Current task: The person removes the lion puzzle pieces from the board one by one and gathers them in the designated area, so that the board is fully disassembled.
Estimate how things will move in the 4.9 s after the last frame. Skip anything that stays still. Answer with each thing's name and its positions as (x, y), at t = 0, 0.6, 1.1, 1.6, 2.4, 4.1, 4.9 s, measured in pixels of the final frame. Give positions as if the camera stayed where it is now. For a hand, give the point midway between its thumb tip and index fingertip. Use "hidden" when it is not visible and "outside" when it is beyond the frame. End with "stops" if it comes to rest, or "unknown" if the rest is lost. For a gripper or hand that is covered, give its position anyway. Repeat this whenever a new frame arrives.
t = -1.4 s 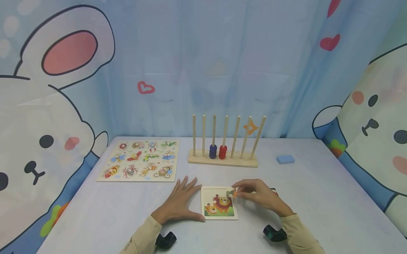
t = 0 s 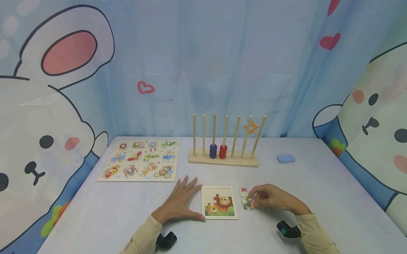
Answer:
right hand: (261, 199) (260, 200) (260, 200) (261, 199) (234, 190) (231, 196) (231, 195)

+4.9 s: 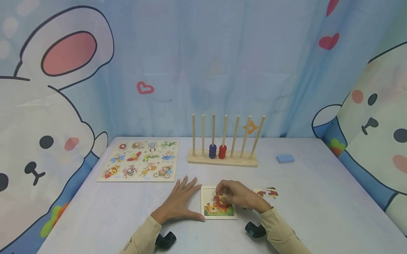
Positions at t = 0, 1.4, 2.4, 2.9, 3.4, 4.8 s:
red-brown lion mane jigsaw piece: (219, 200) (220, 196) (242, 192) (256, 194) (264, 201) (263, 205)
right hand: (230, 195) (231, 190) (251, 186) (265, 186) (272, 193) (270, 198)

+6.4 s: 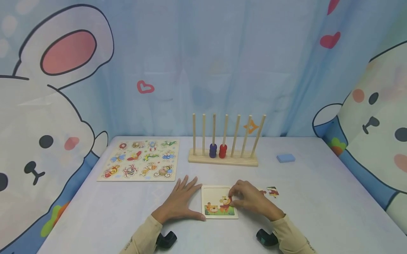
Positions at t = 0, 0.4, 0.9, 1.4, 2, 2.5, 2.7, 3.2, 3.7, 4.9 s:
lion face jigsaw piece: (226, 200) (226, 200) (226, 201) (226, 199) (230, 194) (238, 190) (244, 191) (258, 190) (272, 193) (277, 204)
right hand: (239, 198) (240, 199) (241, 198) (240, 195) (244, 189) (251, 187) (257, 188) (271, 186) (282, 187) (288, 199)

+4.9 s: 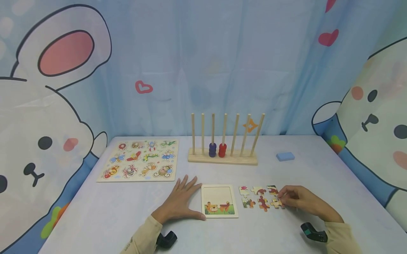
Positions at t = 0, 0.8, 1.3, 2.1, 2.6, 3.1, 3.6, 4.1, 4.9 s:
right hand: (288, 197) (287, 192) (235, 190) (222, 204) (222, 204) (223, 203) (221, 202) (220, 201) (225, 196)

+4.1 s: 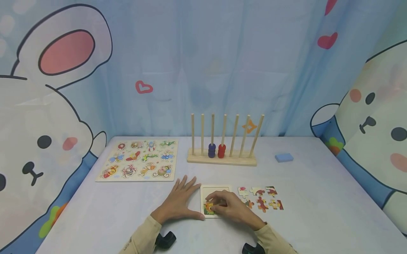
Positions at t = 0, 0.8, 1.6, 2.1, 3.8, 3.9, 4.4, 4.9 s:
lion cub corner jigsaw piece: (209, 208) (214, 205) (227, 205) (238, 208) (250, 218) stops
right hand: (219, 201) (224, 196) (237, 196) (248, 200) (258, 210) (258, 210) (250, 199) (232, 206)

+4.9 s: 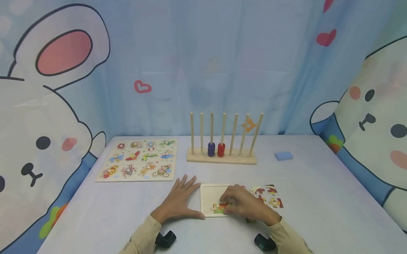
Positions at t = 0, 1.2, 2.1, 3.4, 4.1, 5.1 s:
green grass edge jigsaw piece: (218, 209) (218, 209) (218, 209) (218, 208) (231, 202) (253, 206)
right hand: (232, 204) (233, 206) (233, 204) (232, 202) (245, 196) (265, 198)

